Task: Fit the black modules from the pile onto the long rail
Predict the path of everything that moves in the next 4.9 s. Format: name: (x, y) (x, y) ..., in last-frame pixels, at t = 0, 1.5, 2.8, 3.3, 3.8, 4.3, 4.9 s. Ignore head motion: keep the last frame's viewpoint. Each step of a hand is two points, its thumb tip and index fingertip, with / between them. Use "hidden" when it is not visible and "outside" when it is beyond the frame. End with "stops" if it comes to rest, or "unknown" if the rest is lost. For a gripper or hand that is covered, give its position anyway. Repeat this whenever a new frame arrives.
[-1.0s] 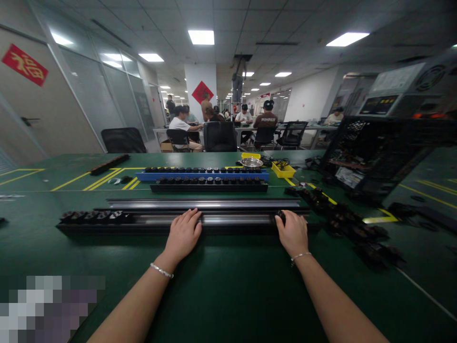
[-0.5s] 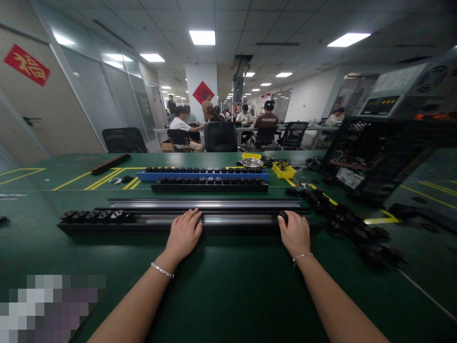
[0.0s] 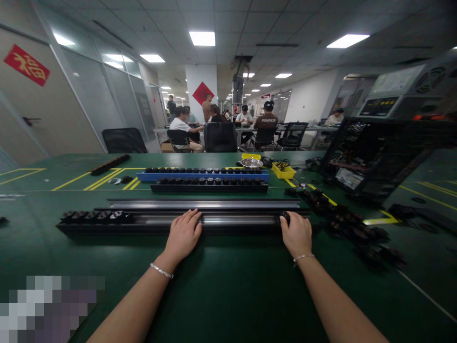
black socket module: (286, 217) (298, 218) (308, 219) (311, 220) (315, 219) (318, 220) (321, 220)
right hand: (283, 217)/(285, 213) (295, 217)/(297, 213) (303, 217)/(306, 216) (306, 217)/(310, 216) (311, 217)/(313, 216) (313, 217)/(315, 215) (315, 216)/(317, 215)

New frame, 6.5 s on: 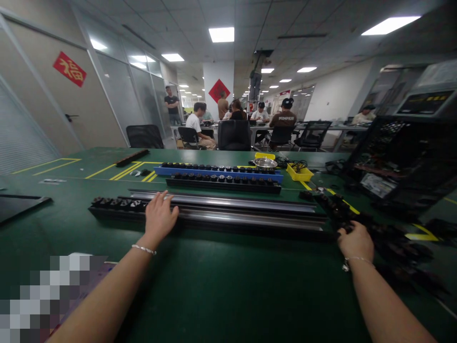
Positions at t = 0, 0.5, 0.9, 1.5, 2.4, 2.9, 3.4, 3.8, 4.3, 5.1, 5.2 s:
black socket module: (144, 206) (139, 206) (140, 205) (145, 206) (153, 207) (157, 208) (163, 208) (166, 209) (170, 208) (178, 209) (179, 208)
left hand: (176, 206)/(174, 197) (145, 205)/(140, 203) (144, 208)/(140, 204) (151, 207)/(146, 204) (160, 205)/(152, 202) (163, 204)/(155, 202) (168, 205)/(160, 203) (173, 206)/(165, 204) (176, 207)/(170, 204) (183, 207)/(177, 205) (185, 208)/(179, 205)
right hand: (340, 228)/(347, 221) (311, 221)/(308, 212) (306, 222)/(300, 214) stops

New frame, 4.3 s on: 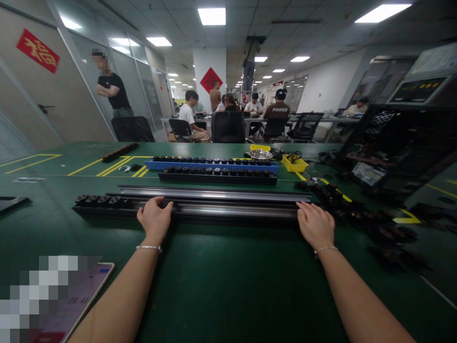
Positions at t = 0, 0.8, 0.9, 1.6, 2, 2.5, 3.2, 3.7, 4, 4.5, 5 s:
black socket module: (164, 203) (172, 204) (174, 203) (182, 204) (182, 204) (185, 204) (189, 205) (194, 204) (196, 206) (204, 205) (207, 204)
left hand: (170, 202)/(164, 199) (178, 202)/(171, 200) (180, 203)/(173, 200) (187, 203)/(179, 200) (187, 203)/(180, 200) (190, 203)/(183, 200) (193, 205)/(187, 200) (196, 206)/(191, 200) (196, 208)/(193, 200) (204, 208)/(200, 202) (205, 209)/(205, 202)

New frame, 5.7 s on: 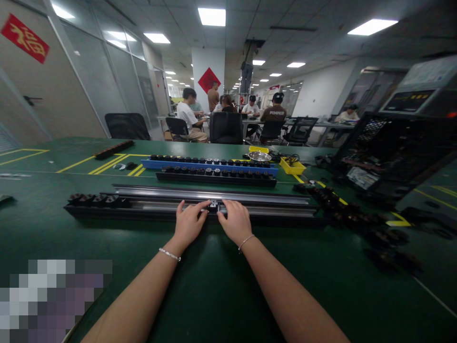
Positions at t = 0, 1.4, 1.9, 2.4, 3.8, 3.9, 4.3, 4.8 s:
black socket module: (214, 206) (231, 206) (236, 206) (245, 207) (263, 208) (264, 208) (271, 209) (271, 209)
right hand: (220, 212)/(222, 201) (229, 208)/(231, 204) (235, 208)/(237, 204) (243, 208)/(245, 204) (260, 209)/(263, 204) (261, 209)/(264, 205) (267, 210)/(270, 205) (267, 210)/(271, 205)

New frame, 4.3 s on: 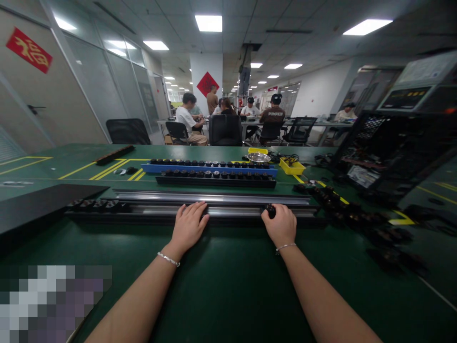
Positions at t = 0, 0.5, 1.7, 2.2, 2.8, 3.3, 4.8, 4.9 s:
black socket module: (271, 211) (271, 210) (284, 211) (289, 210) (295, 210) (304, 210) (317, 210) (317, 211)
right hand: (267, 211)/(269, 207) (267, 211)/(270, 206) (281, 211)/(284, 207) (286, 211)/(290, 207) (292, 211)/(296, 207) (300, 210)/(305, 205) (315, 213)/(317, 206) (314, 213)/(317, 205)

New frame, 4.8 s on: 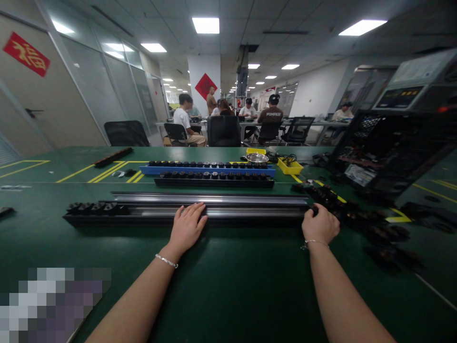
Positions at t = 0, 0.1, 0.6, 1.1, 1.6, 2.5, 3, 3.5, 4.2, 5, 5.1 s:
black socket module: (314, 210) (315, 210) (317, 210) (325, 210) (343, 216) hidden hidden hidden hidden hidden hidden
black socket module: (119, 208) (119, 208) (119, 208) (119, 208) (119, 208) (117, 208) (119, 207) (125, 206) (135, 207) (151, 206) (152, 206)
left hand: (205, 217)/(207, 206) (205, 217)/(207, 207) (205, 217)/(207, 206) (205, 217)/(206, 206) (205, 217)/(206, 207) (120, 206)/(113, 205) (123, 204)/(113, 203) (133, 204)/(123, 206) (144, 205)/(134, 207) (158, 203)/(149, 203) (159, 203)/(149, 202)
right hand: (312, 212)/(314, 205) (312, 212)/(315, 205) (314, 210)/(317, 205) (321, 211)/(325, 206) (337, 216)/(342, 212) (308, 214)/(306, 205) (303, 213)/(298, 215) (303, 213)/(298, 205) (303, 211)/(298, 205) stops

